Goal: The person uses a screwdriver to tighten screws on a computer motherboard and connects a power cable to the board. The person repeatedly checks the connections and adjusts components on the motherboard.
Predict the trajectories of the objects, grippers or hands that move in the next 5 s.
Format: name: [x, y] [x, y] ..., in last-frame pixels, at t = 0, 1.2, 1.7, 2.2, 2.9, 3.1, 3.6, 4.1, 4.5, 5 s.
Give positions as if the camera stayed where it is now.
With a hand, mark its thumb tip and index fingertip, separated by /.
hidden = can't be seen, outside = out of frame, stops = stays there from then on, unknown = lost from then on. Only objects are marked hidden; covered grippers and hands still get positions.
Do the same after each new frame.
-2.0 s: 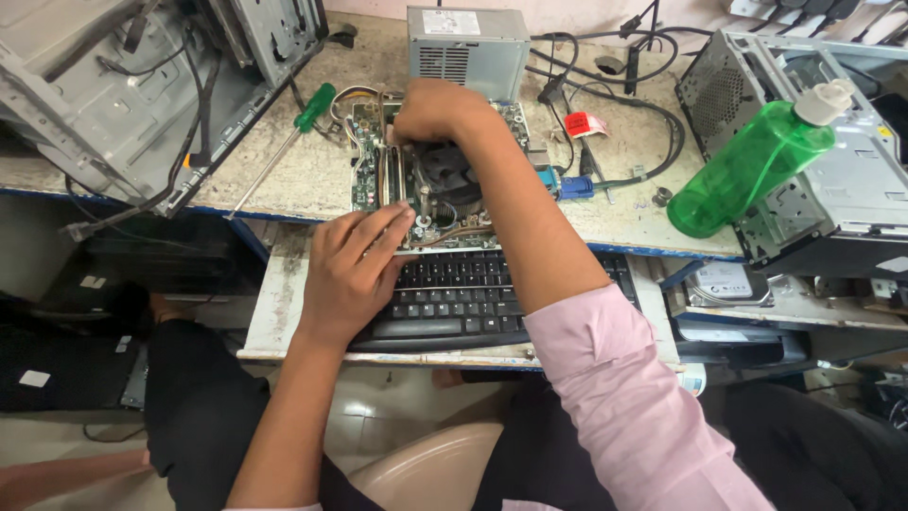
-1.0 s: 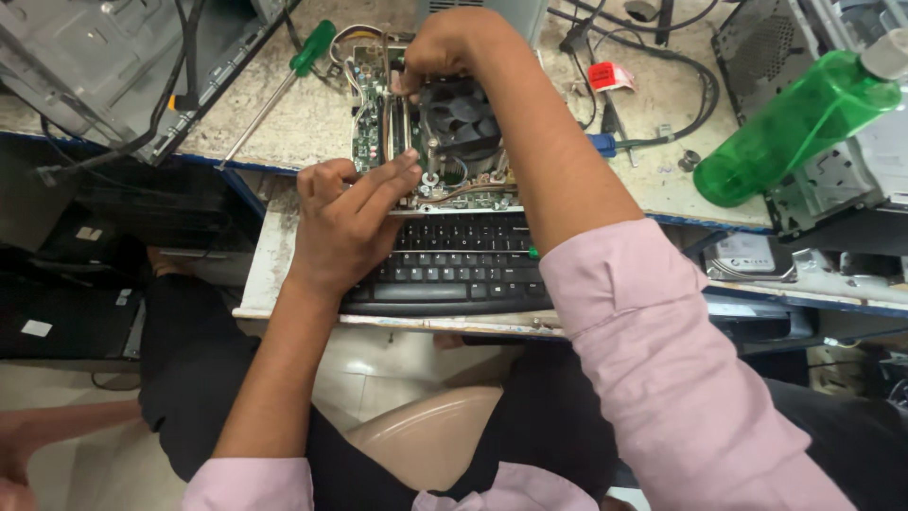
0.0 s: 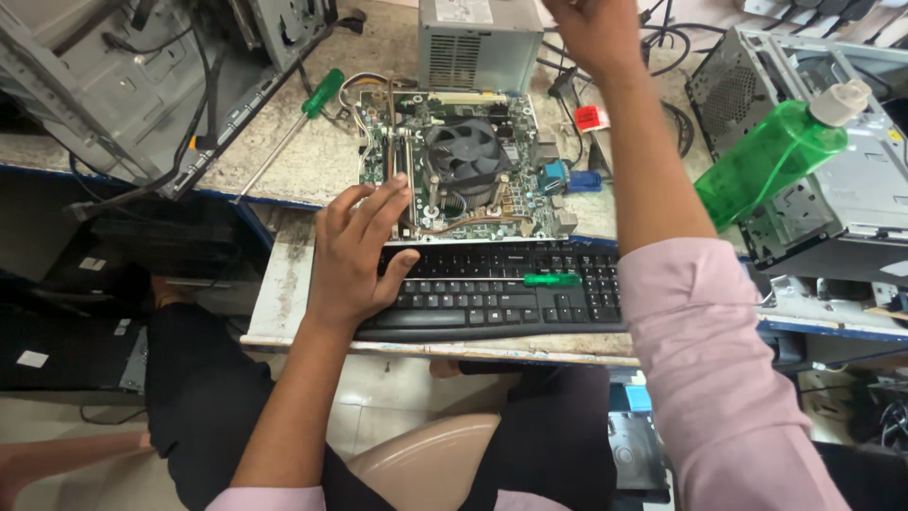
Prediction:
green-handled screwdriver: [485, 280] [485, 280] [485, 280] [485, 280] [485, 280] [485, 280] [483, 289] [520, 292] [231, 235] [190, 209]
black power cable with plug: hidden [558, 20] [556, 20] [558, 19] [554, 28] [547, 36] stops
left hand: [424, 250]/[407, 192] [383, 133]/[391, 96] [403, 25]/[410, 14] [388, 9]/[416, 10] [389, 21]/[400, 9] [376, 151]/[361, 162] [418, 303]/[429, 295] [433, 299]/[437, 286] [356, 247]/[353, 245] [301, 186]/[297, 183]
right hand: [553, 10]/outside [551, 39]/[546, 5] [551, 35]/[547, 7] [547, 34]/[548, 13] [551, 41]/[554, 16] [554, 45]/[564, 26] [555, 52]/[561, 40] [547, 62]/[555, 40] [541, 71]/[551, 47] [536, 78]/[546, 50]

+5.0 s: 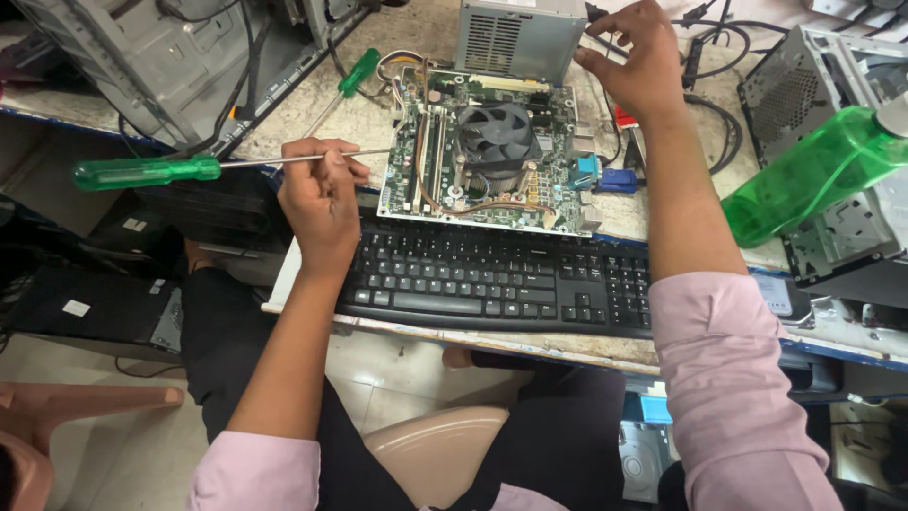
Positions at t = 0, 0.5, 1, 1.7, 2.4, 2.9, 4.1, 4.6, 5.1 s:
green-handled screwdriver: [231, 165] [240, 172] [238, 177] [241, 194] [255, 184] [256, 187] [340, 88] [372, 122] [359, 131]
left hand: [337, 152]/[333, 149] [342, 158]/[340, 158] [342, 161]/[340, 161] [338, 164]/[336, 160] [345, 166]/[345, 161] [348, 165]/[350, 160] [346, 161]/[338, 138] [362, 186]/[360, 148] [342, 187]/[351, 131]

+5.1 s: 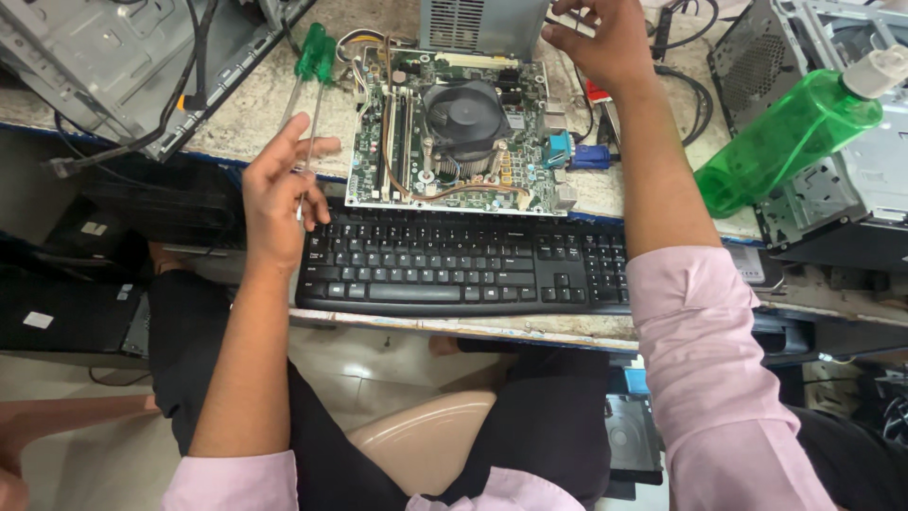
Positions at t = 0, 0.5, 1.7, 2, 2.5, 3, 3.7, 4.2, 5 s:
green-handled screwdriver: [315, 116] [302, 92] [313, 116] stops
left hand: [302, 178]/[307, 117] [317, 185]/[306, 126] [390, 202]/[373, 171] [423, 218]/[360, 129] [423, 216]/[363, 133] stops
right hand: [547, 36]/[563, 14] [551, 37]/[566, 9] [552, 36]/[565, 11] [550, 35]/[565, 10] [556, 30]/[563, 14] [554, 28]/[563, 11] [545, 43]/[557, 38] [544, 46]/[550, 40] [550, 47]/[545, 46]

